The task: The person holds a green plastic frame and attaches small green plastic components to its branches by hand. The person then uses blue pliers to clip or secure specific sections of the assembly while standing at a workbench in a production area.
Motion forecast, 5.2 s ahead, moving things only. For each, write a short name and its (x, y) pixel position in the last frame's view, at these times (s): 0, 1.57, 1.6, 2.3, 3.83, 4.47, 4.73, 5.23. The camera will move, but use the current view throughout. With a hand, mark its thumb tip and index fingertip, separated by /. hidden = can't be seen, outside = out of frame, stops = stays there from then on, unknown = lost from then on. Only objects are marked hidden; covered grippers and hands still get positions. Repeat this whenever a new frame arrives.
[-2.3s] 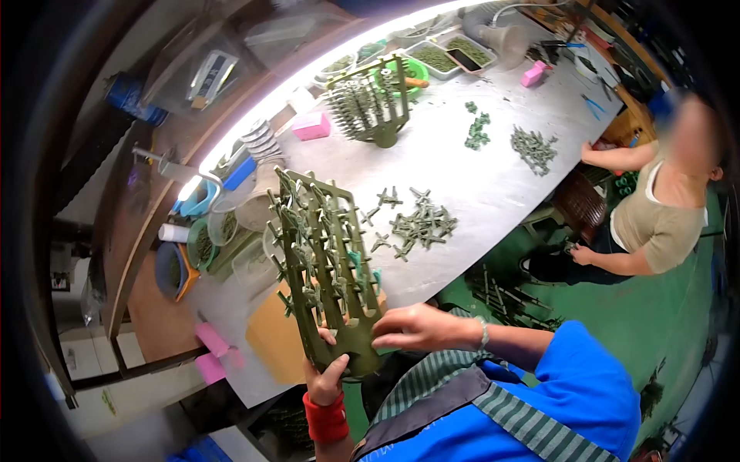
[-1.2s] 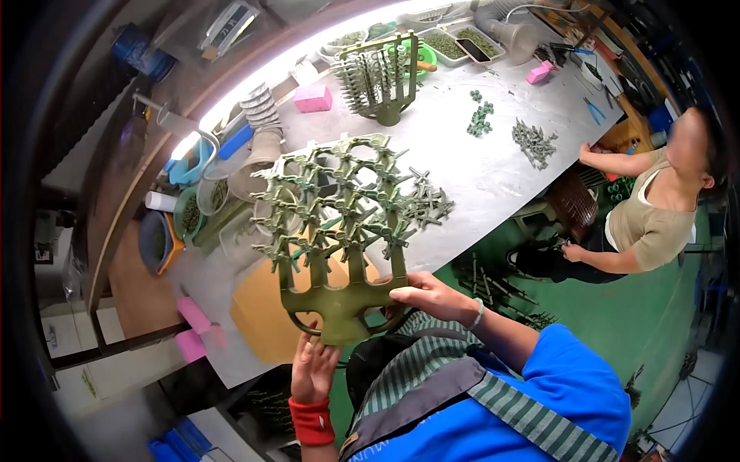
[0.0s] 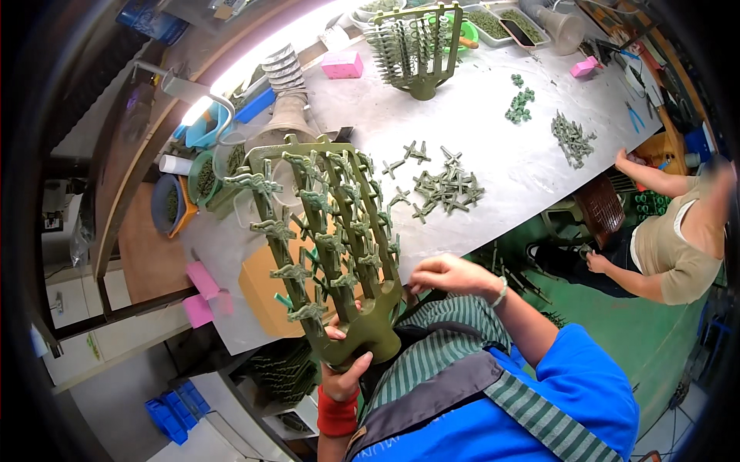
green plastic branched frame: (327, 248) (378, 239) (375, 237) (364, 250) (360, 249) stops
left hand: (373, 360)/(342, 334) (371, 352)/(353, 300) (370, 353)/(353, 300) (370, 363)/(347, 312) stops
right hand: (415, 278)/(412, 286) (541, 238)/(530, 244) (538, 240)/(527, 246) (486, 233)/(478, 243) (468, 243)/(461, 250) stops

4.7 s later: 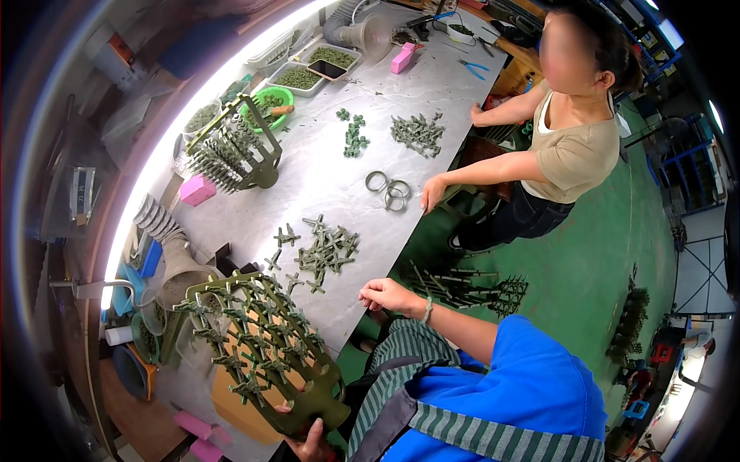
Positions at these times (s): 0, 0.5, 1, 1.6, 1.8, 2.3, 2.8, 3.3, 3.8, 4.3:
left hand: (321, 427)/(282, 400) (322, 426)/(285, 402) (320, 426)/(283, 401) (317, 425)/(275, 398) (318, 422)/(273, 395) (325, 422)/(279, 394) (327, 420)/(287, 396) (326, 423)/(297, 409) (333, 427)/(304, 414) (332, 425)/(303, 414)
right hand: (361, 291)/(360, 300) (361, 292)/(361, 301) (362, 293)/(361, 301) (352, 342)/(359, 352) (341, 360)/(343, 369) (341, 375)/(339, 379) stops

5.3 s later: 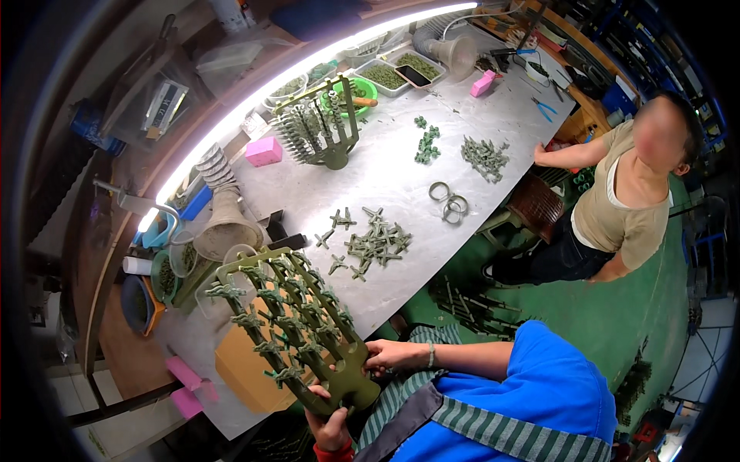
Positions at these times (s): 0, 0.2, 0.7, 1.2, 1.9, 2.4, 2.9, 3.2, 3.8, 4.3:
green plastic branched frame: (294, 328) (293, 330) (289, 327) (288, 326) (282, 335) (283, 335) (279, 339) (281, 336) (284, 337) (295, 333)
left hand: (345, 413)/(324, 395) (345, 413)/(325, 395) (346, 414)/(322, 396) (344, 414)/(320, 395) (336, 420)/(313, 401) (334, 420)/(311, 400) (328, 419)/(308, 403) (328, 420)/(306, 400) (332, 419)/(312, 404) (339, 418)/(324, 406)
right hand: (364, 367)/(355, 367) (364, 367)/(355, 366) (362, 363)/(350, 364) (359, 362)/(349, 362) (386, 318)/(382, 319) (402, 277)/(404, 292) (397, 242)/(393, 259) (421, 242)/(417, 255) (333, 317)/(330, 313) (309, 309)/(307, 307)

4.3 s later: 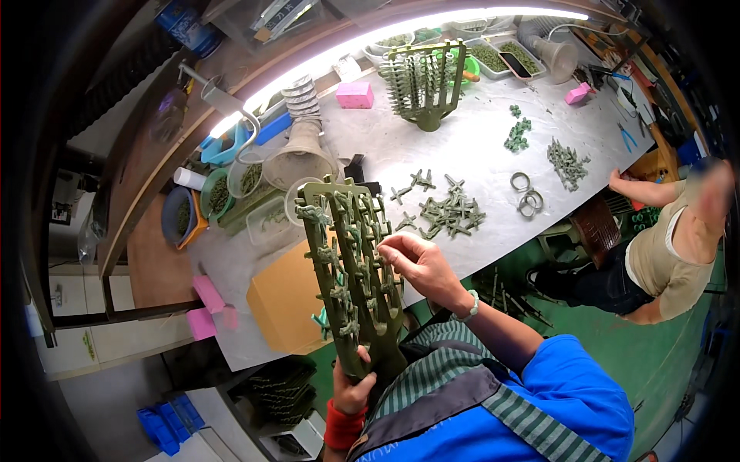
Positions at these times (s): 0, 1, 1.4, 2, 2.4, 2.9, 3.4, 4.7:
green plastic branched frame: (356, 275) (371, 273) (373, 273) (374, 275) (379, 281) (376, 282) (376, 284) (370, 271)
left hand: (373, 376)/(362, 359) (381, 379)/(372, 350) (382, 374)/(375, 350) (384, 376)/(374, 350) (381, 377)/(373, 354) (375, 376)/(368, 351) (370, 374)/(360, 347) (374, 365)/(361, 337)
right hand: (385, 253)/(381, 250) (378, 203)/(372, 186) (381, 209)/(377, 191) (374, 243)/(369, 230) (374, 235)/(373, 225) (345, 241)/(333, 223) (349, 230)/(350, 223) (345, 296)/(331, 284)

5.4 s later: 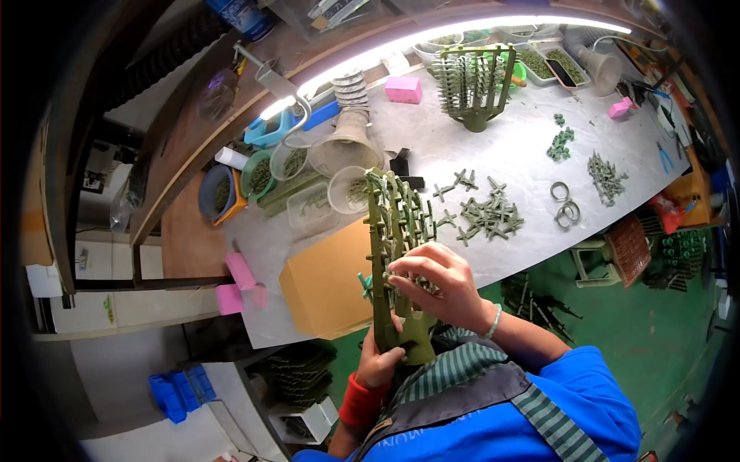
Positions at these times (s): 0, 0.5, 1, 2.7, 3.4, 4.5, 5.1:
green plastic branched frame: (401, 260) (399, 259) (397, 263) (409, 266) (418, 271) (424, 271) (419, 267)
small green cross-shaped component: (391, 289) (406, 292) (440, 300) hidden hidden hidden hidden
left hand: (401, 354)/(396, 330) (409, 350)/(403, 320) (406, 351)/(401, 327) (407, 363)/(401, 322) (411, 370)/(408, 351) (416, 362)/(416, 330) (414, 359)/(414, 335)
right hand: (397, 282)/(397, 269) (406, 291)/(417, 283) (434, 294)/(435, 286) (438, 250)/(435, 253) (451, 220)/(447, 215) (438, 235)/(447, 230) (425, 241)/(436, 231)

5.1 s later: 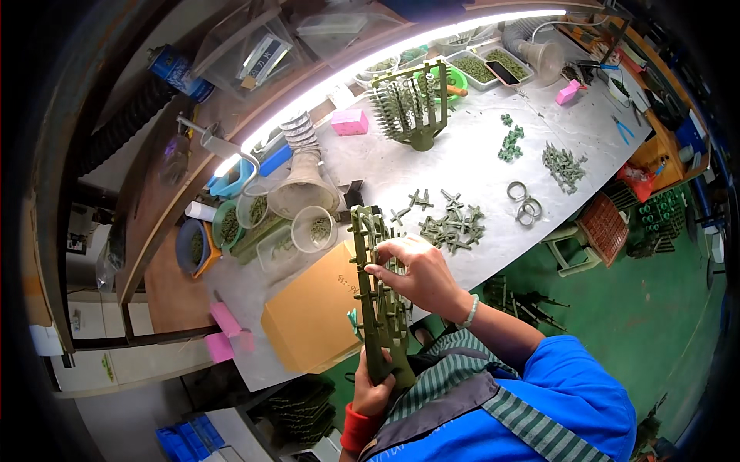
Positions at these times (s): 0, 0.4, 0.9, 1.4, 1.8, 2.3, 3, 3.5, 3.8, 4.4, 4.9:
green plastic branched frame: (379, 293) (380, 295) (366, 300) (358, 298) (371, 294) (379, 296) stops
small green cross-shaped component: (379, 259) (381, 257) (425, 224) (441, 180) stops
left hand: (390, 379)/(386, 357) (389, 378)/(386, 358) (379, 380)/(371, 361) (373, 383)/(362, 363) (387, 380)/(380, 358) (388, 380)/(380, 361) (377, 388)/(371, 363) (373, 388)/(363, 363) stops
right hand: (372, 270)/(383, 258) (380, 267)/(385, 259) (422, 234)/(426, 223) (411, 269)/(412, 265) (370, 281)/(359, 283) (371, 287)/(359, 285) (347, 295)/(350, 286) (333, 299)/(338, 290) (326, 297)/(317, 286) (334, 303)/(318, 286) (329, 297)/(325, 286)

